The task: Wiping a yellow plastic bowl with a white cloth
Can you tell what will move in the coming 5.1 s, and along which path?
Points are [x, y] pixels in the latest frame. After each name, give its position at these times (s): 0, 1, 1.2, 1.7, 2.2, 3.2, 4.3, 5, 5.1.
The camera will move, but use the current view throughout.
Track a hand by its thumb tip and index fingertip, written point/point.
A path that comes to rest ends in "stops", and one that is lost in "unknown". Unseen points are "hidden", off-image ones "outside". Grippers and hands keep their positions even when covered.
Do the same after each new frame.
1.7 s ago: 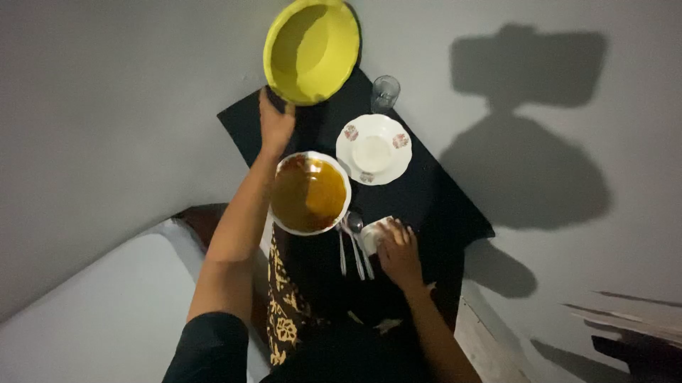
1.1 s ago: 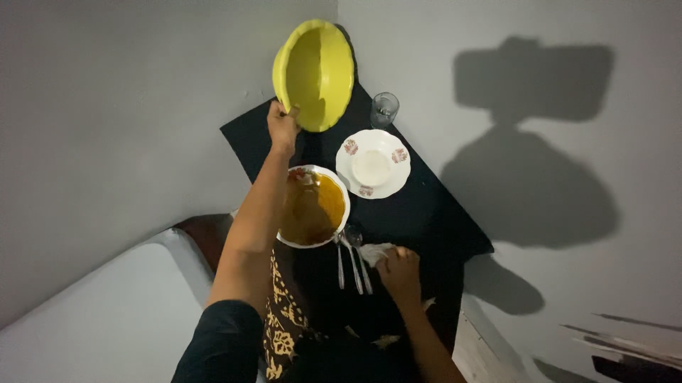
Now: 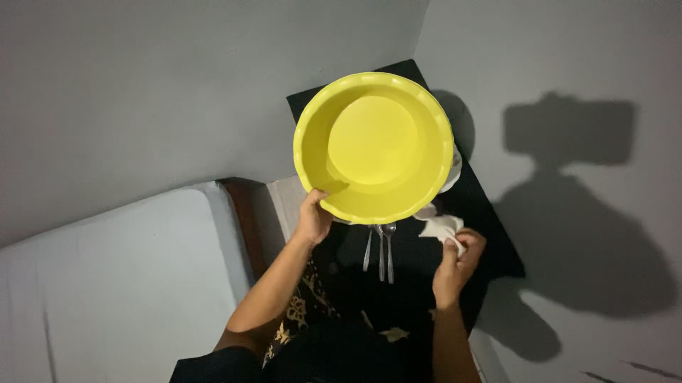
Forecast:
yellow plastic bowl: [373, 148] [372, 167] [368, 166] [358, 161] [357, 154] [353, 151] [355, 158] [367, 160] [365, 154]
white cloth: [443, 230] [367, 212] [357, 218] [358, 213] [366, 205] [369, 204] [384, 209] [400, 206] [382, 210]
left hand: [325, 192]/[338, 181] [321, 213]/[325, 195] [320, 217]/[330, 218] [311, 211]/[319, 198] [307, 204]/[310, 188] [302, 201]/[306, 185] [304, 202]/[312, 186] [314, 203]/[322, 189] [315, 201]/[323, 186]
right hand: [451, 239]/[456, 239] [345, 227]/[351, 202] [336, 235]/[337, 209] [341, 232]/[342, 204] [348, 223]/[348, 198] [352, 221]/[355, 195] [370, 226]/[379, 198] [383, 219]/[398, 191] [362, 227]/[374, 199]

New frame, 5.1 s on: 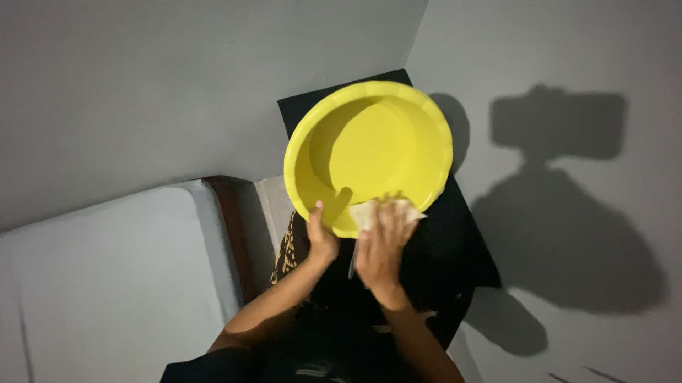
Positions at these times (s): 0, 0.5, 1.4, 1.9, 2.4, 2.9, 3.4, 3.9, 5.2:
yellow plastic bowl: [368, 159] [366, 158] [357, 156] [362, 159] [370, 160] [376, 162] [385, 170] stops
white cloth: [385, 214] [387, 216] [382, 209] [384, 215] [379, 214] [371, 217] [370, 221] [369, 222] [364, 220]
left hand: [317, 204]/[324, 189] [317, 204]/[327, 189] [306, 197]/[312, 181] [309, 202]/[320, 186] [319, 204]/[331, 193] [320, 203]/[330, 187] [328, 208]/[336, 191] [331, 209]/[342, 196] [327, 206]/[331, 184]
right hand: [364, 231]/[377, 203] [366, 232]/[374, 205] [368, 226]/[371, 201] [365, 232]/[367, 209] [357, 234]/[357, 210] [354, 238]/[353, 215] [349, 241]/[350, 218] [350, 239]/[351, 218] [346, 236]/[349, 212]

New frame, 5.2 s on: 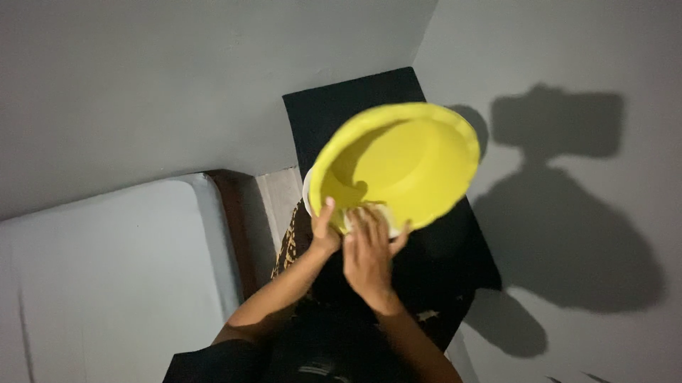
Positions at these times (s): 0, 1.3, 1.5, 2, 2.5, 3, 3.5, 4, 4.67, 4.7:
yellow plastic bowl: [393, 168] [380, 159] [393, 170] [392, 166] [382, 160] [379, 156] [372, 155] [377, 158] [381, 164] [382, 165]
white cloth: [369, 219] [369, 210] [357, 219] [362, 219] [369, 222] [369, 221] [359, 221] [368, 223] [422, 205] [424, 206]
left hand: [331, 203]/[336, 182] [318, 195]/[326, 175] [328, 201]/[332, 178] [329, 197]/[329, 177] [319, 188]/[331, 174] [315, 184]/[329, 174] [309, 184]/[324, 174] [313, 189]/[331, 177] [320, 195]/[333, 183] [320, 195]/[334, 184]
right hand: [350, 234]/[353, 210] [355, 227]/[353, 202] [340, 237]/[340, 209] [345, 238]/[346, 211] [349, 247]/[355, 218] [351, 246]/[356, 218] [340, 250]/[348, 221] [352, 249]/[360, 219] [408, 224]/[429, 201] [412, 223]/[437, 200]

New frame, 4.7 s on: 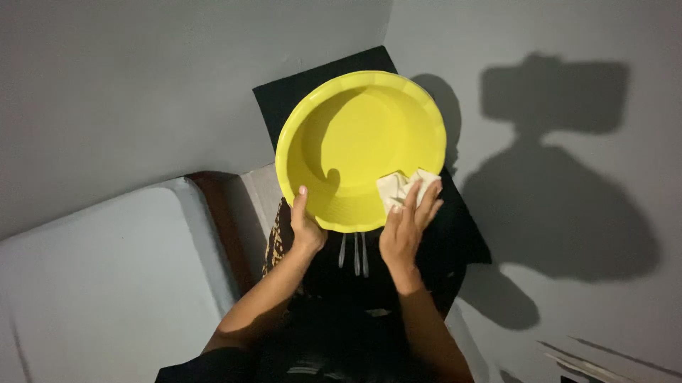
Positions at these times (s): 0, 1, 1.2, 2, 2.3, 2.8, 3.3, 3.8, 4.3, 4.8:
yellow plastic bowl: [361, 151] [365, 160] [366, 166] [374, 178] [391, 183] [400, 186] [403, 182] [386, 172] [375, 166] [382, 168]
white cloth: [407, 188] [409, 201] [413, 204] [404, 202] [355, 226] [350, 218] [351, 219] [354, 218] [367, 214] [363, 218]
left hand: [302, 189]/[316, 176] [317, 207]/[312, 186] [316, 210]/[310, 189] [329, 208]/[309, 168] [343, 213]/[326, 163] [350, 218]/[332, 169] [344, 214]/[329, 168] [325, 215]/[330, 211] [330, 219]/[320, 206] [320, 204]/[314, 158]
right hand: [397, 207]/[419, 181] [409, 208]/[444, 190] [408, 211]/[432, 196] [403, 215]/[416, 193] [358, 234]/[357, 214] [339, 245]/[337, 214] [343, 257]/[348, 218] [332, 257]/[340, 216] [344, 250]/[343, 210] [334, 256]/[342, 214]

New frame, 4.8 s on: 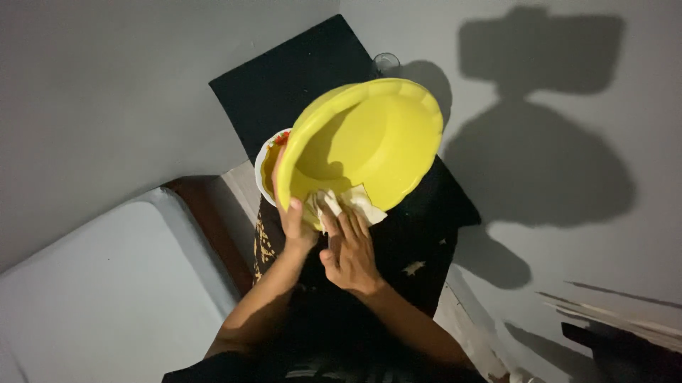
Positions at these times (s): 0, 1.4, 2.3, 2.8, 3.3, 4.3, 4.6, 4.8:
yellow plastic bowl: [359, 151] [361, 144] [339, 144] [350, 177] [340, 180] [360, 201] [357, 189] [374, 186]
white cloth: [345, 206] [339, 198] [325, 196] [348, 209] [405, 174] [408, 188] [415, 191] [421, 192]
left hand: [297, 200]/[285, 150] [293, 195]/[285, 143] [277, 205]/[286, 173] [290, 215]/[280, 166] [272, 200]/[283, 181] [315, 232]/[299, 182] [306, 200]/[294, 161] [321, 197]/[312, 155]
right hand: [321, 251]/[324, 204] [314, 250]/[316, 197] [306, 248]/[305, 201] [316, 250]/[317, 216] [384, 202]/[390, 179] [404, 187]/[425, 167] [405, 189]/[420, 164] [416, 184]/[439, 173]

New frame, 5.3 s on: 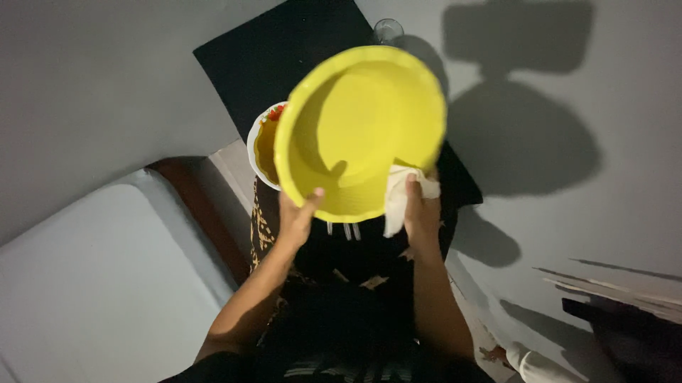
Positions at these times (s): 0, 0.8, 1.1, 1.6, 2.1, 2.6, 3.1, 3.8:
yellow plastic bowl: [360, 133] [346, 155] [345, 159] [334, 151] [338, 154] [351, 155] [350, 160] [318, 143]
white cloth: [406, 193] [320, 229] [354, 202] [358, 193] [341, 200] [337, 208] [335, 215] [335, 184]
left hand: [325, 195]/[321, 176] [300, 196]/[279, 155] [299, 201]/[272, 154] [292, 196]/[261, 152] [291, 197]/[266, 156] [303, 202]/[273, 157] [304, 208]/[275, 165] [273, 199]/[268, 176]
right hand: [417, 178]/[425, 161] [322, 236]/[319, 205] [357, 203]/[356, 190] [345, 207]/[349, 181] [324, 216]/[323, 190] [323, 224]/[314, 201] [322, 241]/[308, 206] [322, 217]/[317, 187]

